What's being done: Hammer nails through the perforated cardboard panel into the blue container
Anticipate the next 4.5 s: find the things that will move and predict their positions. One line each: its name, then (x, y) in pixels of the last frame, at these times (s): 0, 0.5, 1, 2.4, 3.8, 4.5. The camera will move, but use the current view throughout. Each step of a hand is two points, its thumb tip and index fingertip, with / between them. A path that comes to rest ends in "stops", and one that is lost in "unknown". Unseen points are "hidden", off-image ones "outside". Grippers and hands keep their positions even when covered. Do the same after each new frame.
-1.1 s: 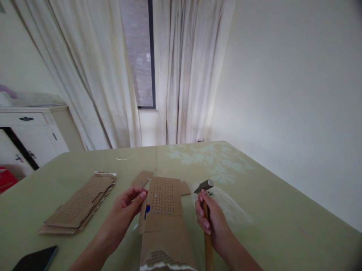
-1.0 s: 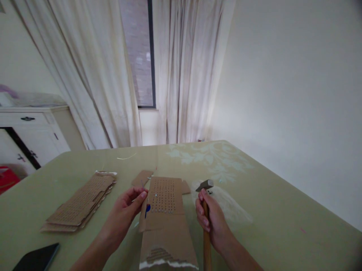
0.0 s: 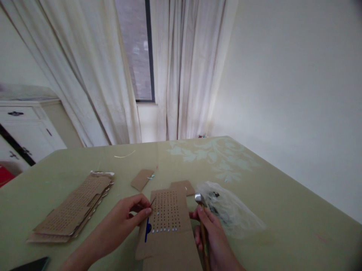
wooden-handled hammer: (204, 237) (200, 242) (200, 247) (243, 238) (243, 245) (237, 255)
perforated cardboard panel: (169, 232) (166, 239) (168, 238) (171, 241) stops
blue container: (148, 228) (145, 238) hidden hidden hidden hidden
steel nail: (153, 201) (155, 199) (171, 219) (179, 228) (180, 231) hidden
left hand: (154, 208)/(151, 215) (157, 210)/(155, 210) (174, 224)/(176, 226) (178, 232)/(182, 241) (184, 245)/(184, 220) (192, 254)/(183, 204)
right hand: (197, 205)/(192, 215) (192, 209)/(189, 222) (192, 213)/(187, 229) (199, 218)/(192, 216) (197, 218)/(192, 216) (195, 228)/(190, 228)

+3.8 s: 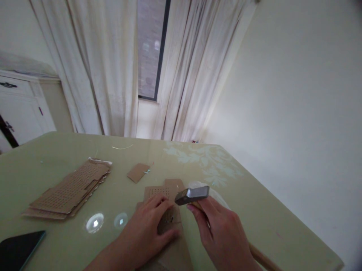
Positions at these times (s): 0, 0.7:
wooden-handled hammer: (223, 229) (216, 241)
left hand: (173, 231)/(175, 211) (179, 239)/(176, 198)
right hand: (190, 207)/(185, 206) (184, 218)/(180, 218)

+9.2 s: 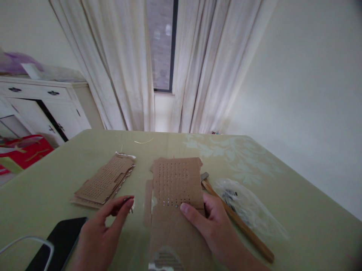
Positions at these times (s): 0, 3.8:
right hand: (180, 204)/(179, 207) (187, 207)/(185, 201)

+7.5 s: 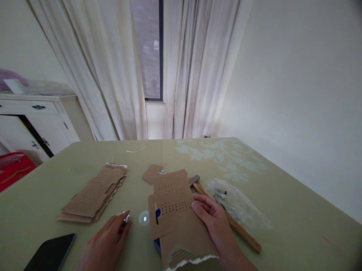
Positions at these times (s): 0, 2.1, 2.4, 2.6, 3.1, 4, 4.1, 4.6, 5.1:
bunch of steel nails: (124, 221) (123, 213) stops
steel nail: hidden (128, 225) (128, 225) (128, 225) (134, 224) (162, 209) (162, 209) (162, 211) (163, 214)
right hand: (192, 201)/(191, 199) (194, 205)/(193, 207) (199, 199)/(195, 207) (205, 191)/(203, 197) (204, 199)/(204, 193) (206, 202)/(202, 194) stops

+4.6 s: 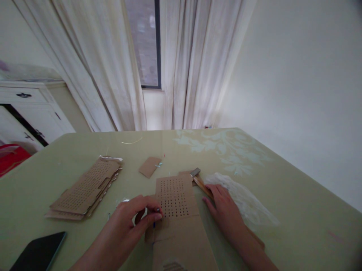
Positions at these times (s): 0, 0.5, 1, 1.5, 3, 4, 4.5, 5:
wooden-handled hammer: (223, 207) (223, 207) (223, 207) (222, 208) (222, 189) (222, 191) (223, 210) (224, 202)
steel nail: (158, 211) (160, 214) (161, 215) (163, 215) (162, 214) (163, 213) (160, 219) (162, 212)
left hand: (159, 211)/(160, 216) (158, 211)/(161, 217) (157, 210)/(161, 218) (159, 212)/(164, 219) (159, 210)/(161, 217) (160, 213)/(163, 218) (161, 215)/(165, 222) (161, 215)/(162, 224)
right hand: (206, 197)/(204, 187) (206, 197)/(203, 187) (206, 196)/(203, 187) (210, 191)/(207, 194) (196, 179)/(202, 188) (194, 183)/(200, 191) (192, 203)/(199, 212) (192, 197)/(199, 208)

